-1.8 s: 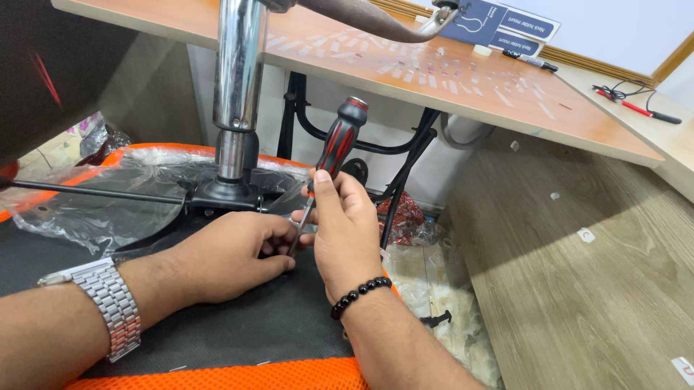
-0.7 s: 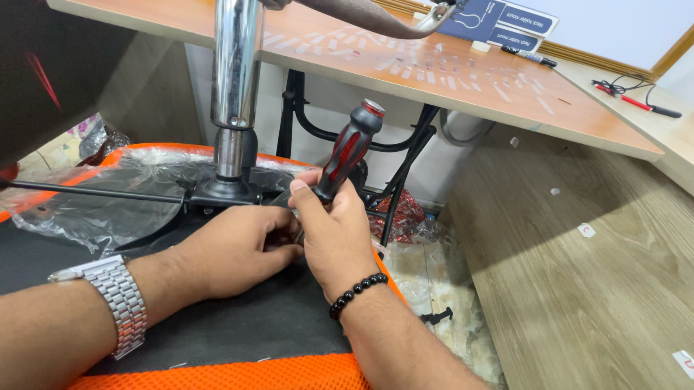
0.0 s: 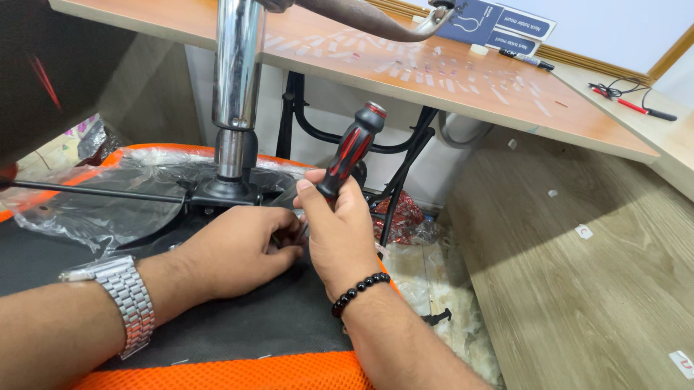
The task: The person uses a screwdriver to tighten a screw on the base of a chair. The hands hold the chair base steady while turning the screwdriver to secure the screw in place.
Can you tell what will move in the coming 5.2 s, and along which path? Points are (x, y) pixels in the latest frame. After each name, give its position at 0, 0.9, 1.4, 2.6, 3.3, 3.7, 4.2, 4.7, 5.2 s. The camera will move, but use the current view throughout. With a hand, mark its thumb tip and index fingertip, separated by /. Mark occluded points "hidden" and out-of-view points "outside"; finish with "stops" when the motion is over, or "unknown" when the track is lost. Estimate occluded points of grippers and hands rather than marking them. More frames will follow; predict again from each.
left hand: (301, 253)/(296, 242) (301, 249)/(277, 244) (303, 249)/(307, 239) (298, 238)/(299, 238) (301, 240)/(306, 237) (298, 243)/(297, 236) (300, 245)/(288, 237) (303, 238)/(302, 236) (299, 243)/(301, 237)

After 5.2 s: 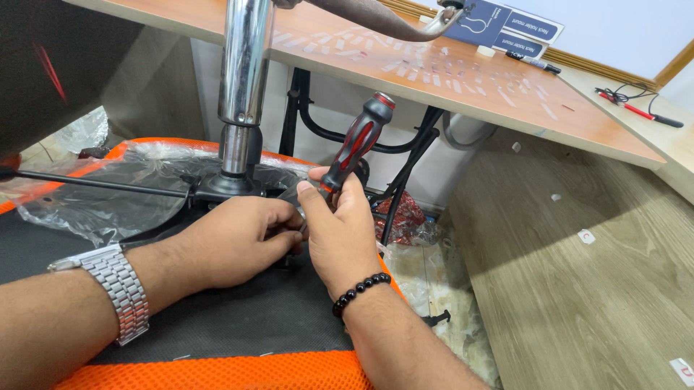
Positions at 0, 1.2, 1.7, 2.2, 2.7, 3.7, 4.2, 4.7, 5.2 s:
red and black screwdriver: (344, 164) (346, 166) (340, 162) (329, 170) (349, 172) (318, 162) (323, 161) (311, 158) (332, 165)
left hand: (302, 241)/(304, 235) (299, 245)/(289, 238) (305, 242)/(307, 231) (297, 241)/(289, 235) (300, 263)/(292, 239) (294, 269)/(288, 248) (290, 268)/(287, 251) (290, 266)/(293, 250) (290, 268)/(293, 245)
right hand: (303, 187)/(310, 178) (302, 184)/(311, 173) (299, 189)/(309, 176) (296, 188)/(299, 189) (324, 173)/(322, 174) (295, 189)/(330, 172) (312, 186)/(315, 159) (298, 188)/(314, 164) (304, 194)/(314, 161)

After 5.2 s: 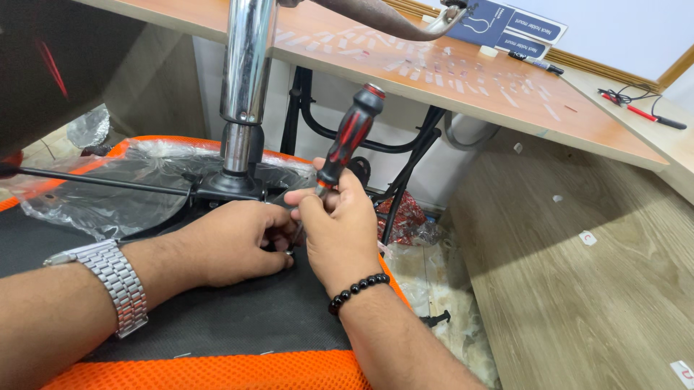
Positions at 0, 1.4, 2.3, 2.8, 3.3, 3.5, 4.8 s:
red and black screwdriver: (334, 165) (336, 167) (323, 162) (341, 167) (352, 173) (333, 165) (334, 165)
right hand: (306, 193)/(315, 161) (305, 183)/(321, 169) (320, 170)/(312, 167) (340, 175)/(323, 169) (334, 171)/(329, 177) (325, 173)/(318, 169) (318, 170)/(330, 176)

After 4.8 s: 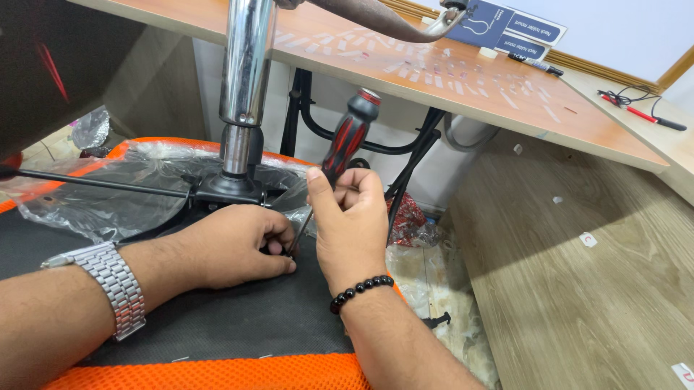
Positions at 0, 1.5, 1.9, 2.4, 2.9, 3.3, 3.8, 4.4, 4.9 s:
red and black screwdriver: (333, 167) (344, 171) (352, 181) (358, 184) (323, 165) (345, 173) (347, 174) (348, 177) (358, 183)
right hand: (317, 172)/(329, 177) (340, 175)/(327, 168) (319, 181)/(329, 186) (312, 181)/(323, 194) (311, 176)/(313, 174) (342, 178)/(323, 174) (343, 173)/(324, 173) (349, 176)/(330, 176) (333, 174)/(335, 181)

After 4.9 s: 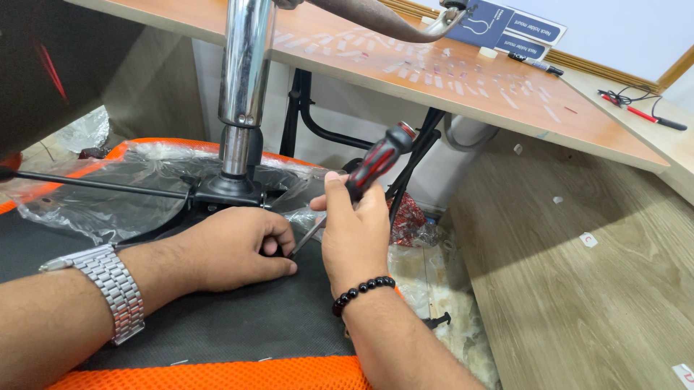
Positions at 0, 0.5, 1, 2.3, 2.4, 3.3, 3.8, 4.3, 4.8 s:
red and black screwdriver: (358, 183) (361, 185) (352, 181) (330, 172) (327, 171) (331, 174) (333, 173) (340, 184) (350, 183)
right hand: (333, 175)/(334, 181) (323, 183)/(330, 185) (312, 184)/(322, 189) (330, 177)/(317, 175) (308, 172)/(323, 179) (335, 180)/(314, 177) (326, 182)/(313, 178) (292, 182)/(313, 179) (313, 173)/(313, 185)

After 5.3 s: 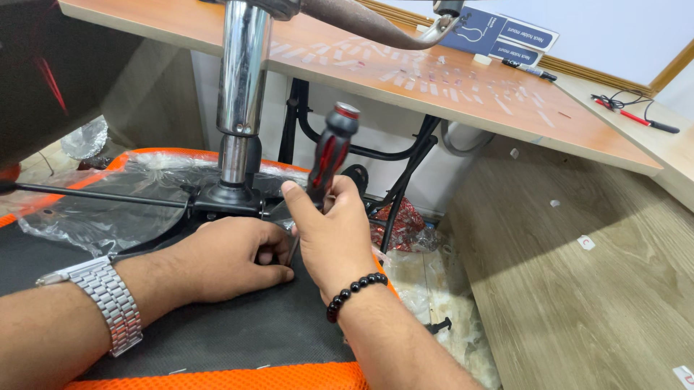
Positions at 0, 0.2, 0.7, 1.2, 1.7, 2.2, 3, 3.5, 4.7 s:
red and black screwdriver: (321, 180) (337, 183) (342, 183) (333, 181) (333, 183) (329, 181) (341, 186) (326, 181) (328, 185)
right hand: (291, 189)/(307, 192) (315, 181)/(307, 184) (311, 182)/(308, 186) (301, 182)/(309, 187) (311, 182)/(310, 176) (305, 191)/(313, 177) (301, 184)/(317, 197) (318, 206)/(311, 193) (303, 207)/(300, 202)

